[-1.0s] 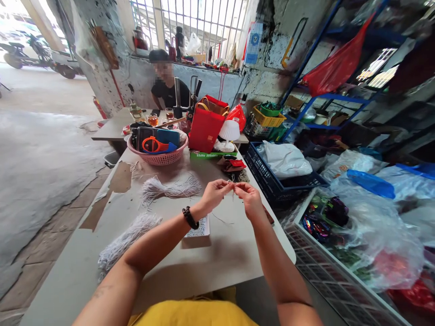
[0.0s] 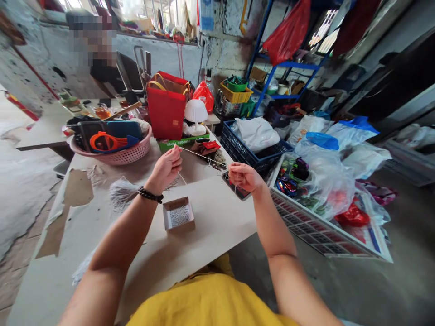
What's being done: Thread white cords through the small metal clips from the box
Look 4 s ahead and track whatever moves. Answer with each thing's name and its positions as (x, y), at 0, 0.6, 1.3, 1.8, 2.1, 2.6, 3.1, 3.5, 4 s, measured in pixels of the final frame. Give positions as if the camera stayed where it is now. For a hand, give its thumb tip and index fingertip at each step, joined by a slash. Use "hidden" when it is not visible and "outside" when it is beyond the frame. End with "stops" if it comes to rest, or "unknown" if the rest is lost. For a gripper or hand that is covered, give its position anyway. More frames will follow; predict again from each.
single white cord: (202, 157) (213, 165) (200, 164) (198, 161) (197, 162) (195, 158) (194, 158) (193, 162) (191, 163)
left hand: (182, 143)/(180, 152) (205, 163)/(208, 163) (200, 143)/(204, 148) (188, 136)/(192, 145) (185, 141)/(189, 147) (179, 139)/(179, 137) (176, 137)/(179, 139) (181, 142)/(178, 151) unknown
right hand: (233, 169)/(234, 170) (222, 154)/(224, 155) (206, 158)/(209, 159) (203, 166)/(208, 166) (204, 168)/(207, 168) (205, 166)/(209, 166) (207, 166)/(212, 165) (208, 171)/(212, 169) (207, 177)/(211, 175)

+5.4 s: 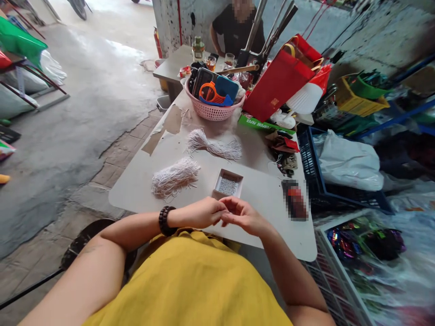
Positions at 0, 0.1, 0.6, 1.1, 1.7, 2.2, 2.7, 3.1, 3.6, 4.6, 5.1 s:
single white cord: hidden hidden (215, 207) (201, 210) (201, 187) (185, 189) (178, 197) hidden hidden hidden hidden
fluffy bundle of looped white cords: (175, 177) (175, 177) (180, 173) (178, 176) (171, 170) (170, 170) (171, 173) (170, 170) (167, 171) (168, 160) (168, 168)
left hand: (230, 214)/(223, 226) (224, 212)/(219, 225) (189, 185)/(175, 165) (193, 185)/(178, 181) (176, 172)/(175, 172) (177, 174)/(178, 173) (180, 176)/(178, 176) (181, 175)/(182, 174) (178, 170)/(180, 172) (177, 163)/(180, 165) (179, 176)/(182, 172)
right hand: (222, 220)/(218, 206) (216, 212)/(216, 212) (218, 209)/(223, 213) (204, 213)/(208, 214) (197, 177)/(197, 181) (184, 182)/(184, 186) (179, 170)/(179, 176) (179, 167)/(181, 173) (173, 171)/(178, 171) (182, 171)/(184, 175) (180, 157)/(177, 173)

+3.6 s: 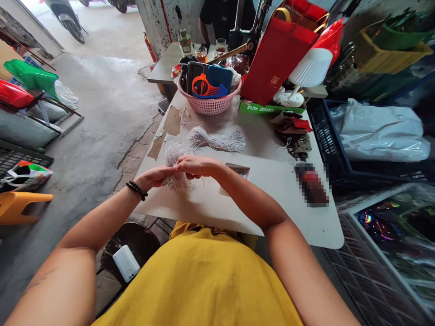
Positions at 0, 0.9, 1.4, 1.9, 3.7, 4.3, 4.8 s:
fluffy bundle of looped white cords: (177, 172) (175, 161) (174, 169) (185, 172) (177, 178) (171, 182) (174, 180)
left hand: (182, 171)/(185, 172) (180, 164)/(183, 166) (184, 177)/(186, 172) (179, 166)/(182, 161) (163, 160)/(163, 160) (182, 178)/(182, 173) (184, 171)/(186, 174)
right hand: (176, 173)/(180, 172) (186, 172)/(188, 175) (181, 158)/(181, 174) (182, 166)/(179, 167) (172, 173)/(185, 182) (182, 175)/(187, 174) (184, 170)/(182, 171)

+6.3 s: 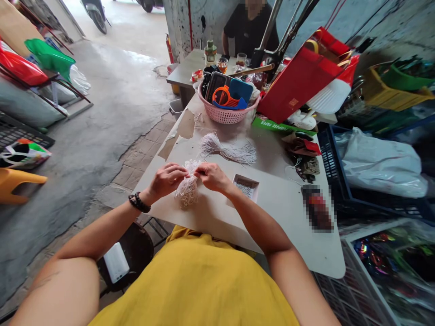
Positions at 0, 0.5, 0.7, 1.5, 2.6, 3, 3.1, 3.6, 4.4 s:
left hand: (186, 175)/(187, 177) (182, 166)/(178, 170) (186, 166)/(180, 170) (196, 174)/(194, 171) (197, 174)/(196, 178) (197, 173)/(197, 176) (197, 174)/(197, 175) (193, 176)/(198, 170) (194, 175)/(196, 172)
right hand: (197, 174)/(196, 179) (199, 173)/(202, 177) (200, 173)/(202, 177) (190, 167)/(192, 175) (197, 167)/(190, 157) (201, 173)/(196, 176) (201, 175)/(197, 177) (199, 175)/(195, 171) (197, 174)/(195, 178)

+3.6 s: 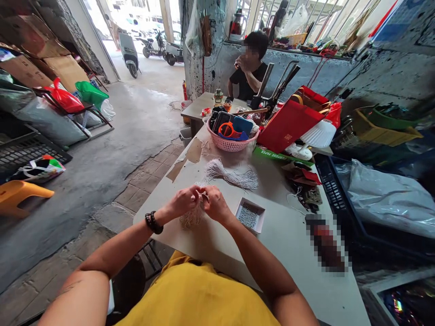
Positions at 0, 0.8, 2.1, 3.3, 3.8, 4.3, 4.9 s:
fluffy bundle of looped white cords: (194, 210) (194, 207) (188, 150) (203, 154) stops
long bundle of straight white cords: (232, 175) (232, 175) (232, 175) (229, 175) (245, 166) (239, 184) (240, 185)
left hand: (196, 198)/(201, 193) (197, 197)/(199, 194) (185, 149)/(181, 140) (223, 180)/(228, 172) (237, 166)/(234, 164) (225, 186)/(227, 171) (236, 185)/(236, 182)
right hand: (203, 197)/(199, 194) (201, 197)/(199, 200) (235, 227)/(232, 226) (224, 169)/(227, 166) (261, 177)/(259, 169) (256, 182)/(252, 181) (244, 183)/(243, 187)

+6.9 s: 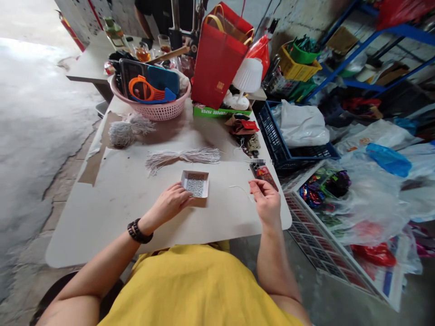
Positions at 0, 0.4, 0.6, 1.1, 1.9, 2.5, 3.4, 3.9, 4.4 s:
single white cord: (239, 189) (235, 193) (234, 194) (234, 191) (228, 190) (226, 187) (199, 182) (188, 177) (189, 181)
left hand: (194, 199)/(193, 200) (192, 181)/(189, 185) (191, 179)/(188, 183) (189, 177)/(190, 179) (188, 178)/(187, 180) (190, 176)/(193, 177) (190, 177)/(191, 179) (184, 177)/(189, 179) (183, 177)/(187, 180)
right hand: (251, 182)/(250, 183) (204, 199)/(201, 201) (198, 199)/(194, 200) (206, 189)/(204, 190) (195, 181)/(196, 184) (192, 178)/(192, 181) (203, 177)/(203, 176) (190, 181)/(189, 183) (189, 182)/(188, 182)

